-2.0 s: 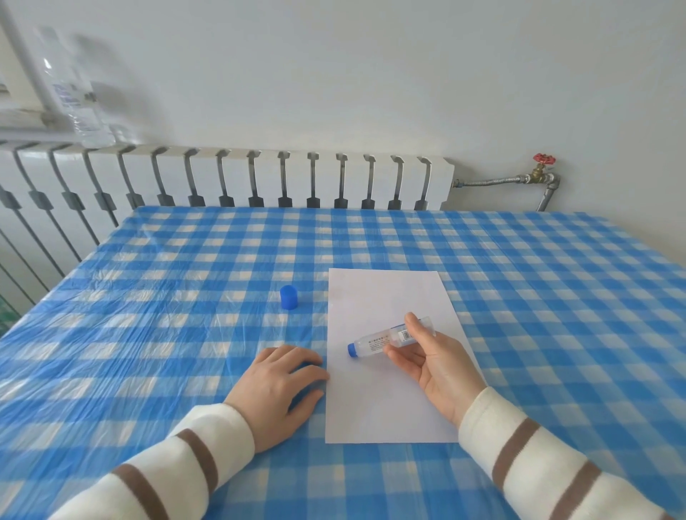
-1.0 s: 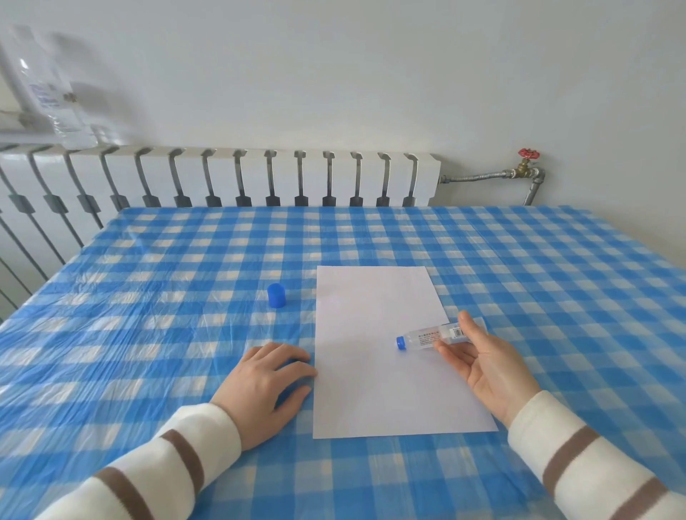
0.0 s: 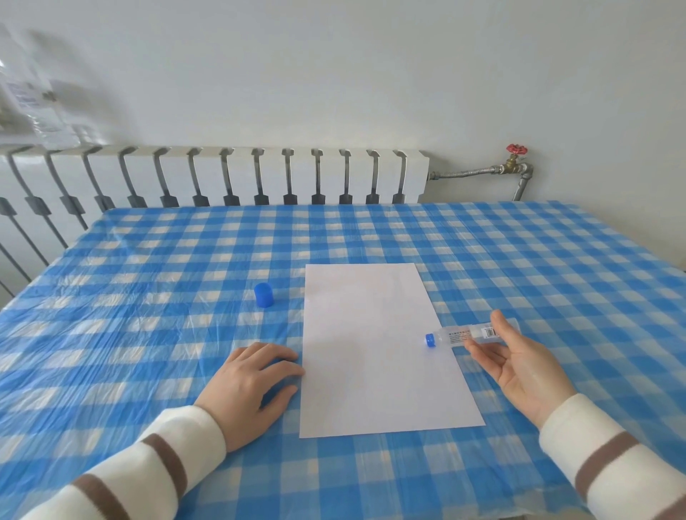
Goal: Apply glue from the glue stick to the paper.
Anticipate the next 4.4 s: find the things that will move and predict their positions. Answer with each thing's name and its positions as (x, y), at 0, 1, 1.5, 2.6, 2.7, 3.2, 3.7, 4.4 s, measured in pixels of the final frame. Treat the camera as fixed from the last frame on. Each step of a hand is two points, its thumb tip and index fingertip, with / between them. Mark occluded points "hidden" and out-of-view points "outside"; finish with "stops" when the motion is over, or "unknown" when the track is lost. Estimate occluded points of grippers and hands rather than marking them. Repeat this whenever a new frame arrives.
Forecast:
clear glue stick with blue tip: (473, 335) (467, 330) (371, 342) (367, 354) (373, 355) (412, 355) (456, 355) (489, 358)
left hand: (298, 378)/(301, 376) (299, 377)/(301, 376) (294, 378)/(299, 383) (294, 387)/(303, 390) stops
right hand: (491, 311)/(479, 322) (493, 305)/(474, 316) (392, 312)/(376, 330) (384, 326)/(371, 342) (390, 327)/(378, 343) (431, 330)/(414, 337) (475, 329)/(461, 342) (511, 334)/(494, 345)

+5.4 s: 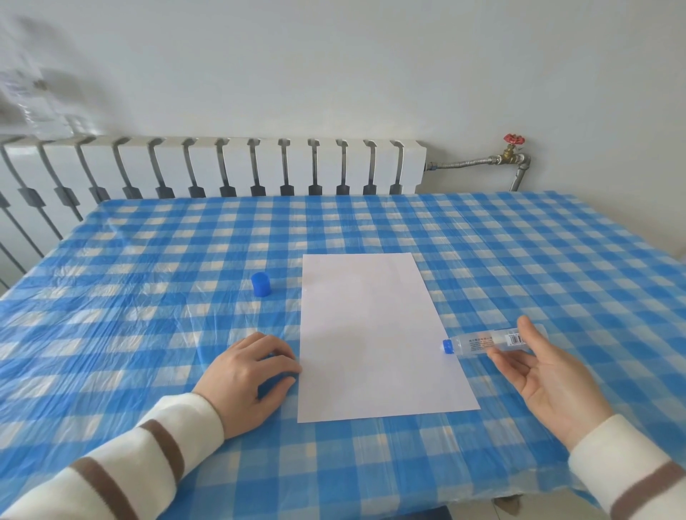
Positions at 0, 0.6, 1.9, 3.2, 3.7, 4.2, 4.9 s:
clear glue stick with blue tip: (494, 341) (404, 335) (370, 363) (459, 360) (489, 361) (503, 362) (410, 366)
right hand: (519, 317)/(504, 329) (426, 308)/(407, 322) (388, 333)/(375, 348) (481, 337)/(464, 349) (511, 340)/(491, 350) (524, 341)/(504, 349) (429, 341)/(410, 350)

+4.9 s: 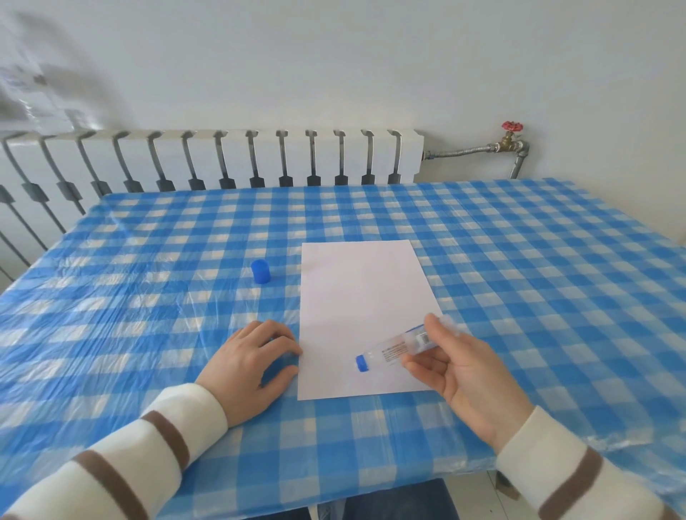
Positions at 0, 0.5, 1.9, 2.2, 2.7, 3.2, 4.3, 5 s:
clear glue stick with blue tip: (407, 345) (351, 361) (433, 357) (458, 357) (493, 356) (508, 356) (470, 293) (467, 294)
left hand: (296, 366)/(298, 357) (295, 366)/(298, 356) (308, 366)/(300, 357) (306, 366)/(299, 356) (308, 365)/(300, 358) (305, 373)/(300, 359) (319, 318)/(304, 325) (344, 247)/(342, 226)
right hand: (425, 320)/(408, 331) (366, 328)/(350, 343) (452, 330)/(430, 336) (480, 330)/(460, 340) (516, 331)/(494, 340) (533, 327)/(508, 339) (505, 272)/(480, 286) (504, 279)/(474, 286)

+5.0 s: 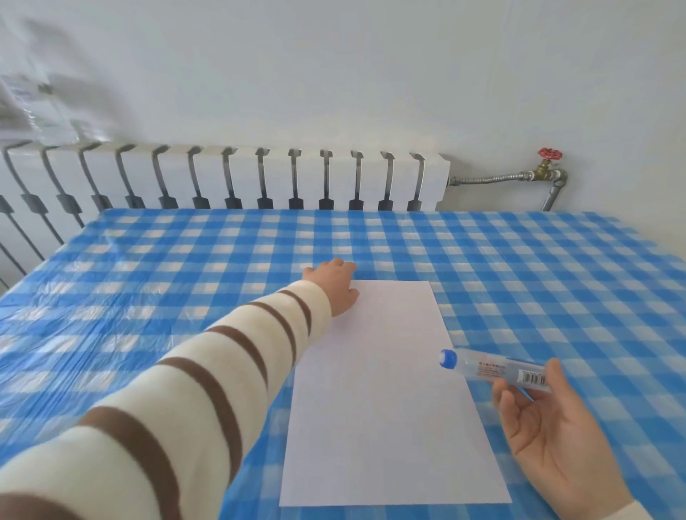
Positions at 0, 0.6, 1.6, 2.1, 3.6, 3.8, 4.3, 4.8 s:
clear glue stick with blue tip: (502, 370) (508, 367) (508, 370) (514, 374) (527, 348) (507, 335) (353, 317) (302, 320)
white sheet of paper: (382, 380) (382, 380) (382, 376) (359, 349) (375, 411) (376, 413) (370, 408) (370, 408)
left hand: (353, 287)/(352, 262) (354, 288)/(358, 268) (354, 269)/(355, 271) (307, 224)/(313, 227) (259, 414)/(265, 403) (248, 406)/(248, 398) (246, 382)/(253, 377) (252, 392)/(259, 387)
right hand: (552, 359)/(511, 359) (571, 372)/(513, 356) (560, 362)/(514, 360) (560, 361)/(514, 359) (587, 335)/(537, 331) (560, 317)/(514, 322) (371, 294)/(366, 304) (302, 303)/(306, 310)

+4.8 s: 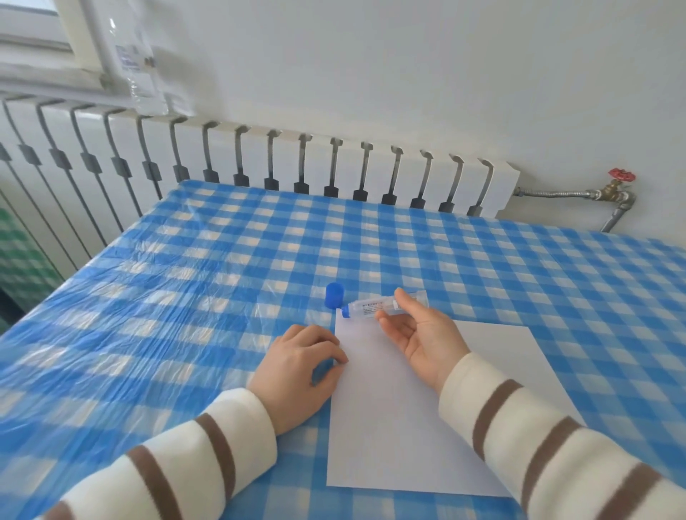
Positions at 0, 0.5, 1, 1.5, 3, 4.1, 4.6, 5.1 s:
clear glue stick with blue tip: (385, 306) (388, 308) (446, 303) (471, 320) (576, 342) (407, 348) (387, 366) (422, 363)
left hand: (341, 364)/(347, 360) (342, 364)/(349, 359) (342, 364)/(347, 360) (339, 364)/(347, 361) (347, 368)/(346, 369) (336, 411)/(338, 407) (338, 417)/(338, 415) (340, 415)/(341, 413)
right hand: (389, 289)/(388, 297) (396, 291)/(393, 298) (467, 282)/(460, 292) (482, 300)/(480, 312) (602, 324)/(591, 333) (427, 324)/(412, 337) (401, 341)/(389, 351) (443, 342)/(424, 349)

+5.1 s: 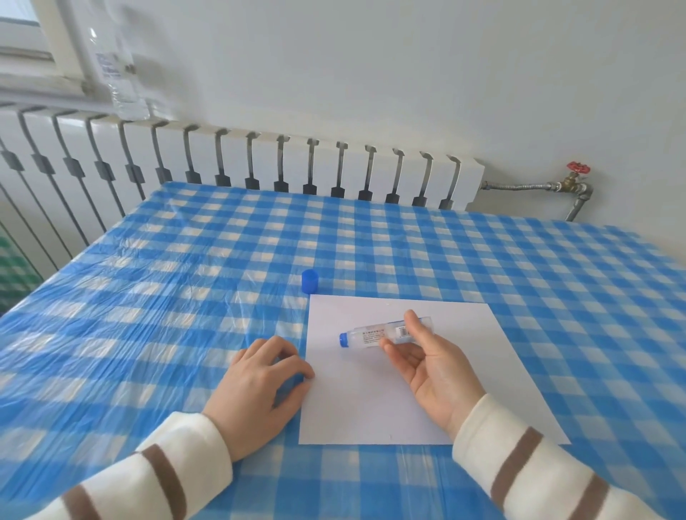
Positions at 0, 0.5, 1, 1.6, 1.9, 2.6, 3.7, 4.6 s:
clear glue stick with blue tip: (386, 333) (454, 342) (475, 350) (560, 352) (555, 360) (567, 350) (363, 407) (467, 411)
right hand: (402, 313)/(389, 322) (473, 320)/(458, 328) (494, 330)/(477, 335) (591, 334)/(576, 342) (578, 340)/(566, 349) (591, 337)/(580, 346) (383, 386)/(367, 394) (492, 389)/(470, 395)

